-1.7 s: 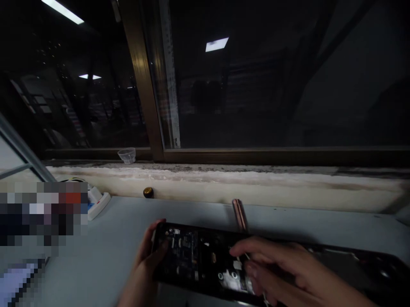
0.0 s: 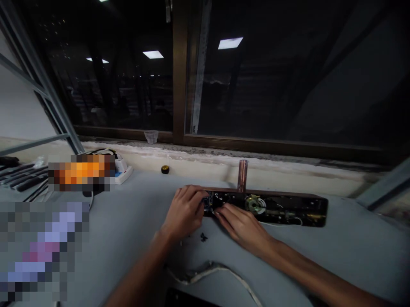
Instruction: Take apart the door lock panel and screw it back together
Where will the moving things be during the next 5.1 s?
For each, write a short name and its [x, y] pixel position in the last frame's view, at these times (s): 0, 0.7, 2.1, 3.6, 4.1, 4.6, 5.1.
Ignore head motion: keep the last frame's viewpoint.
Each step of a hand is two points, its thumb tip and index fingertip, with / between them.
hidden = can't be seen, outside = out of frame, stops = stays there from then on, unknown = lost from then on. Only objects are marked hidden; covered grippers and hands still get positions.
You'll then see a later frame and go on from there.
black and copper door lock panel: [256, 207] [257, 205] [264, 202] [252, 201] stops
thin white lock wire: [285, 223] [285, 219] [255, 221] [255, 216] [253, 215] stops
left hand: [201, 201]/[208, 196] [217, 214]/[220, 212] [208, 213]/[214, 213] [211, 207]/[209, 210] stops
right hand: [219, 214]/[216, 216] [222, 210]/[221, 216] [349, 219]/[335, 214] [342, 216]/[321, 211] [361, 206]/[352, 196] [337, 202]/[324, 196] [329, 203]/[314, 197]

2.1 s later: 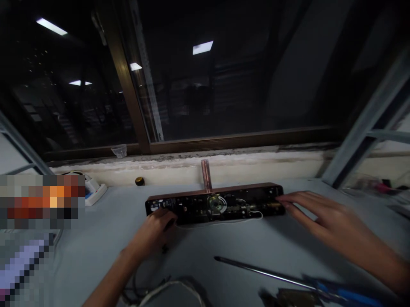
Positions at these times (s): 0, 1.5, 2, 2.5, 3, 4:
left hand: [172, 223]/[178, 223] [173, 217]/[171, 220] [173, 217]/[175, 218] [175, 216]/[176, 218] [173, 215]/[175, 218] [171, 213]/[173, 213]
right hand: [286, 208]/[278, 205] [286, 205]/[273, 202] [307, 191]/[301, 182] [286, 190]/[279, 185] [280, 193]/[271, 189] [284, 193]/[279, 199]

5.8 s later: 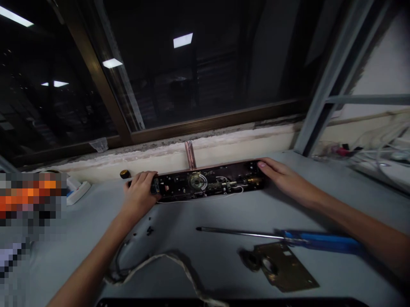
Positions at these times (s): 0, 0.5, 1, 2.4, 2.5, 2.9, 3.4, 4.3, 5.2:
curved grey cable: [119, 254] [119, 254] [119, 254] [119, 254] [119, 254] [119, 254] [119, 254] [122, 244] [145, 211]
left hand: [156, 192]/[156, 174] [156, 192]/[156, 175] [157, 202]/[157, 174] [162, 197]/[156, 174] [161, 196]/[156, 174] [159, 196]/[155, 173] [143, 246]/[151, 248] [127, 224]/[115, 234] [147, 198]/[146, 207]
right hand: [257, 163]/[251, 167] [257, 164]/[251, 167] [246, 192]/[242, 190] [241, 197]/[231, 195] [240, 198]/[230, 195] [244, 192]/[236, 188] [253, 179]/[247, 178] stops

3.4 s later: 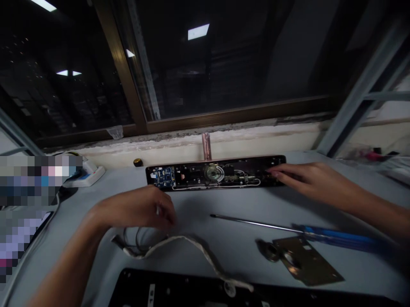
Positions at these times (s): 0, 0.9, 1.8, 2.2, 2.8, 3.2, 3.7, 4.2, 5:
curved grey cable: [138, 238] [142, 222] [162, 196] [179, 257] stops
short thin dark wire: [125, 236] [125, 236] [125, 236] [125, 236] [128, 238] [129, 220] [139, 199] hidden hidden
left hand: [163, 225]/[170, 229] [146, 204]/[135, 213] [164, 183]/[161, 192] [159, 211]/[161, 218] [125, 227]/[117, 234] [133, 207]/[127, 212] [156, 185]/[156, 183] [198, 179]/[197, 183] [197, 182]/[196, 184]
right hand: [275, 173]/[266, 172] [275, 175]/[267, 174] [273, 174]/[264, 174] [274, 175]/[265, 176] [273, 176]/[263, 176] [274, 176]/[263, 176] [273, 175]/[262, 175] [271, 176]/[262, 178] [271, 177]/[261, 179]

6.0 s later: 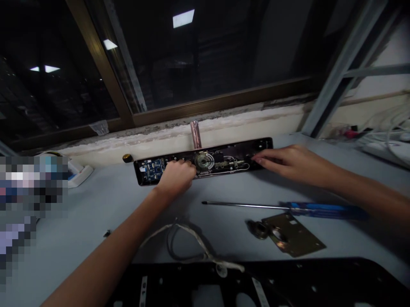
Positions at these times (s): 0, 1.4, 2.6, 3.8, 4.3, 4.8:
right hand: [259, 160]/[252, 163] [274, 148]/[269, 149] [287, 132]/[280, 130] [267, 138]/[253, 141] stops

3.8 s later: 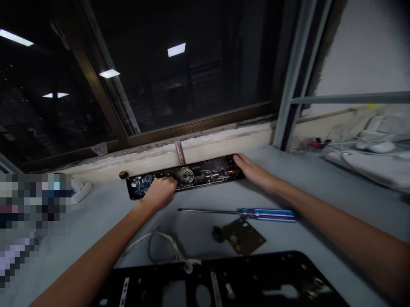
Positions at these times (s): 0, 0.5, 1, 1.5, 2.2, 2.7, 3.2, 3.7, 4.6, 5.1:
left hand: [172, 188]/[172, 189] [173, 187]/[174, 189] [171, 186]/[171, 191] [169, 186]/[171, 193] [171, 187]/[173, 194] [171, 187]/[173, 194] [171, 186]/[173, 194] [171, 188]/[175, 191] [167, 174]/[171, 163] [174, 182]/[180, 167]
right hand: [234, 155]/[227, 157] [234, 154]/[226, 157] [234, 155]/[227, 158] [234, 157]/[228, 160] [229, 161]/[227, 160] [229, 162]/[227, 160] stops

